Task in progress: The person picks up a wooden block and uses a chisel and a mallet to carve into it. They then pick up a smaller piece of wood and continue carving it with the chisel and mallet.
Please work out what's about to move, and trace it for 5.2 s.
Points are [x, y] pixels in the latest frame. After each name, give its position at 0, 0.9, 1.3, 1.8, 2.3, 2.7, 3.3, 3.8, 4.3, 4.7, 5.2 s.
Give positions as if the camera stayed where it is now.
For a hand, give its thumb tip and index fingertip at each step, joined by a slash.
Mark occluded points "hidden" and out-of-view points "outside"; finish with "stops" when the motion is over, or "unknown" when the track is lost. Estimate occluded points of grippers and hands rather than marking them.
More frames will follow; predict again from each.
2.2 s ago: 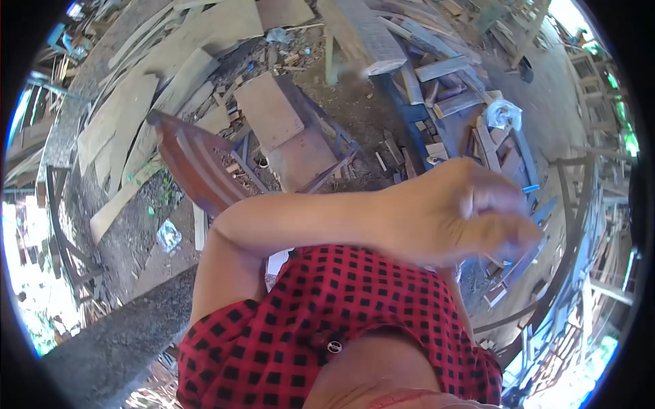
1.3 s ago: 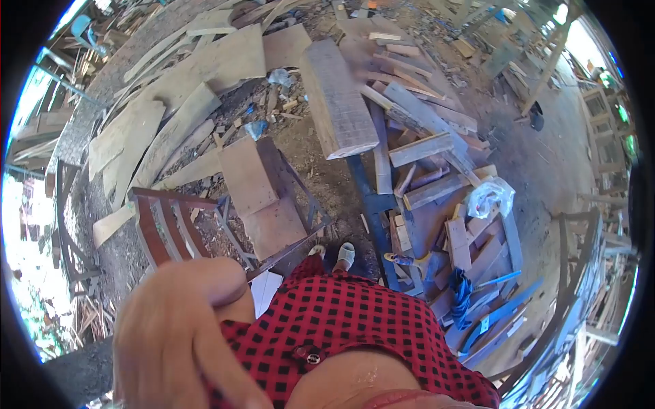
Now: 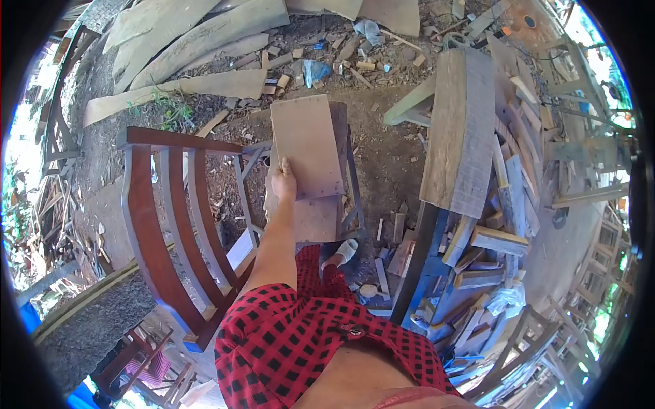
flat brown plywood board: [306, 146] [313, 180] [313, 180] [315, 184] [321, 176] [357, 199] [468, 368] [468, 368] [468, 368] [468, 368] hidden
left hand: [286, 158]/[286, 172] [276, 189]/[271, 191] [287, 201]/[276, 205] [288, 202]/[273, 202] [305, 190]/[290, 183] [337, 172]/[314, 150] [482, 212]/[490, 166] [479, 209]/[488, 162] [481, 209]/[487, 159] [481, 210]/[487, 161] [536, 185]/[541, 166]
right hand: [401, 299]/[404, 287] [339, 242]/[345, 229] [329, 203]/[344, 191] [334, 206]/[353, 192] [334, 200]/[348, 190] [369, 234]/[378, 215] [432, 325]/[453, 316] [433, 323]/[452, 317] [433, 325]/[450, 319] [431, 325]/[449, 317] [525, 282]/[521, 291]

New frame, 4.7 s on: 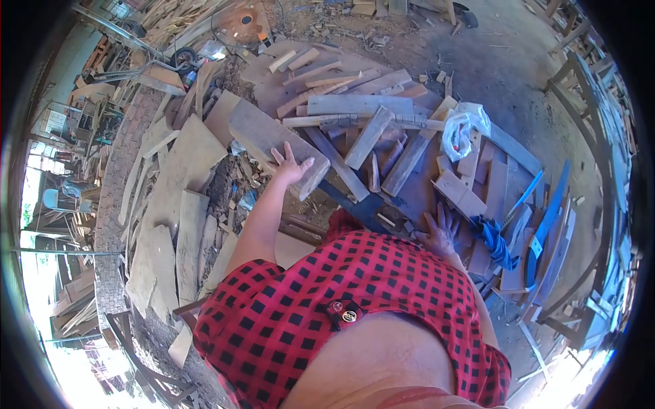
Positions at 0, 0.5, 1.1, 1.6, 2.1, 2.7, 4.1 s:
left hand: [314, 160]/[284, 142] [310, 98]/[302, 86] [325, 92]/[319, 86] [325, 91]/[318, 85] [326, 91]/[319, 86] [326, 92]/[319, 85] [248, 102]/[232, 106]
right hand: [418, 236]/[427, 214] [370, 135]/[381, 140] [213, 115]/[223, 115] [200, 110]/[210, 118] [213, 100]/[218, 114] [229, 108]/[239, 112] [300, 163]/[300, 149]

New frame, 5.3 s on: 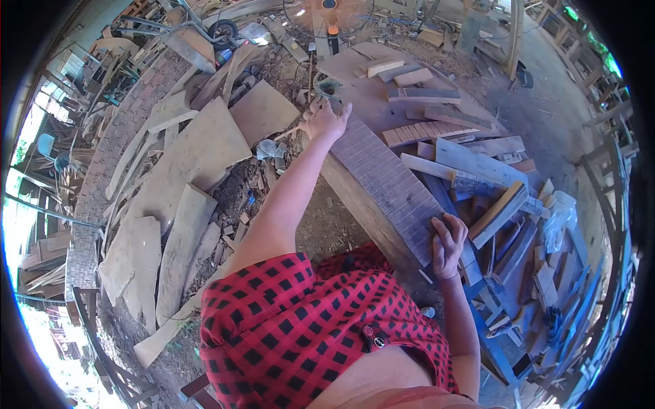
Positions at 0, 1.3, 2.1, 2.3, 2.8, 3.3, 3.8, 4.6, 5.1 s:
large thick timber block: [381, 189] [404, 224] [372, 170] [374, 174] [384, 196] [396, 210] stops
short yellow-sided wooden block: [498, 214] [498, 214] [498, 214] [498, 214] [507, 207] [514, 211] [550, 266] [541, 290] [541, 290]
long pale wooden strip: [473, 184] [473, 184] [473, 184] [473, 184] [473, 184] [473, 184] [489, 195] [499, 214] [499, 214]
left hand: [348, 108]/[323, 100] [352, 106]/[327, 95] [342, 112]/[323, 98] [342, 112]/[324, 100] [342, 113]/[326, 103] [370, 124]/[359, 105] [453, 195]/[464, 169] [471, 150]/[463, 153] [422, 151]/[420, 135]
right hand: [437, 238]/[436, 221] [400, 241]/[423, 216] [404, 227]/[430, 204] [409, 227]/[431, 207] [480, 213]/[513, 204] [481, 220]/[518, 215] [531, 264]/[556, 255] [497, 258]/[521, 251] [498, 256]/[520, 251]

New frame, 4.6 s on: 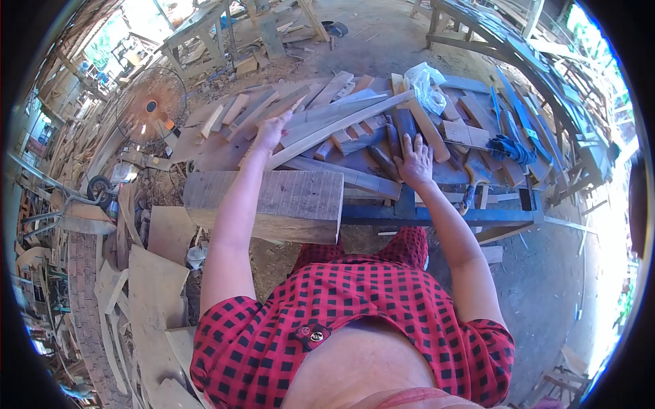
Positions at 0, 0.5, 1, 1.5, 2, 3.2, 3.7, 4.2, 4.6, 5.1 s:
wooden-handled chisel: [384, 162] [384, 162] [385, 158] [431, 130] [527, 152] [488, 170] [433, 165] [437, 133] [424, 128] [434, 141]
long grey-brown wooden slat: [345, 176] [345, 176] [345, 176] [349, 177] [344, 164] [246, 137] stops
small reddish wood piece: hidden hidden hidden hidden hidden [349, 152] [360, 141] [353, 140] [352, 140] [375, 149]
left hand: [290, 114]/[292, 122] [266, 150]/[258, 142] [338, 201]/[324, 169] [368, 202]/[365, 174] [373, 179]/[374, 160] [276, 124]/[273, 106] [365, 159]/[352, 139] [347, 151]/[341, 131] [350, 159]/[343, 135] [348, 170]/[346, 147]
right hand: [397, 158]/[409, 134] [395, 157]/[409, 135] [391, 170]/[395, 162] [442, 132]/[447, 124] [546, 164]/[557, 161] [506, 179]/[519, 172] [428, 170]/[439, 157] [422, 137]/[434, 133] [415, 129]/[429, 125] [426, 144]/[438, 139]

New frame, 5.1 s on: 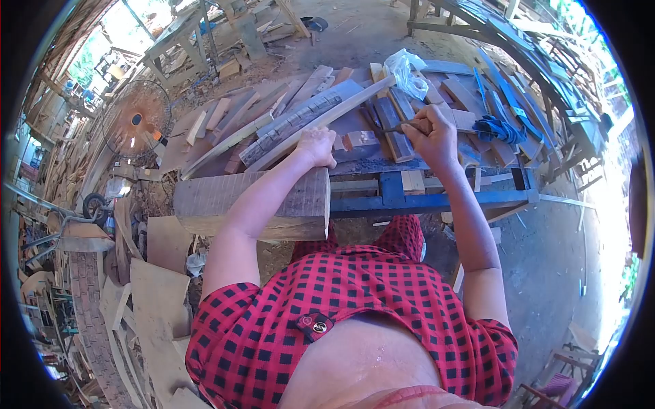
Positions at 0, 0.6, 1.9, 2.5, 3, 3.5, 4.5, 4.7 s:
short yellow-sided wooden block: [404, 108] [404, 108] [404, 108] [404, 108] [404, 108] [404, 108] [435, 127] [453, 94]
wooden-handled chisel: [411, 127] [352, 114] [331, 111] [333, 112] [327, 117] [331, 117] [340, 123] [342, 123]
small reddish wood piece: [356, 140] [371, 149] stops
left hand: [331, 164]/[328, 141] [349, 151]/[349, 116] [352, 114]/[344, 114] [353, 115]/[346, 114] [350, 118]/[341, 117] [353, 119]/[346, 120] [359, 120]/[354, 125] [361, 121]/[356, 125]
right hand: [407, 131]/[418, 124] [351, 116]/[347, 87] [453, 164]/[462, 155] [459, 155]/[464, 148] [398, 129]/[411, 119] [403, 123]/[418, 118] [414, 127]/[420, 126] [421, 116]/[430, 79]

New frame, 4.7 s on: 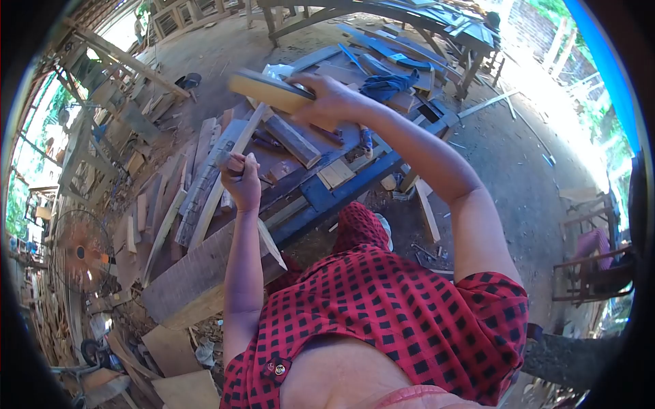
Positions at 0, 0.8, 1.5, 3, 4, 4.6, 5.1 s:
short yellow-sided wooden block: [274, 93] [189, 165] [277, 139] [283, 150] stops
left hand: [250, 154]/[248, 160] [247, 161]/[243, 158] [246, 160]/[244, 166] stops
right hand: [294, 119]/[287, 82] [242, 159]/[196, 142] [291, 150]/[285, 133] outside [444, 393]/[435, 374] outside/[255, 404] outside/[275, 400]

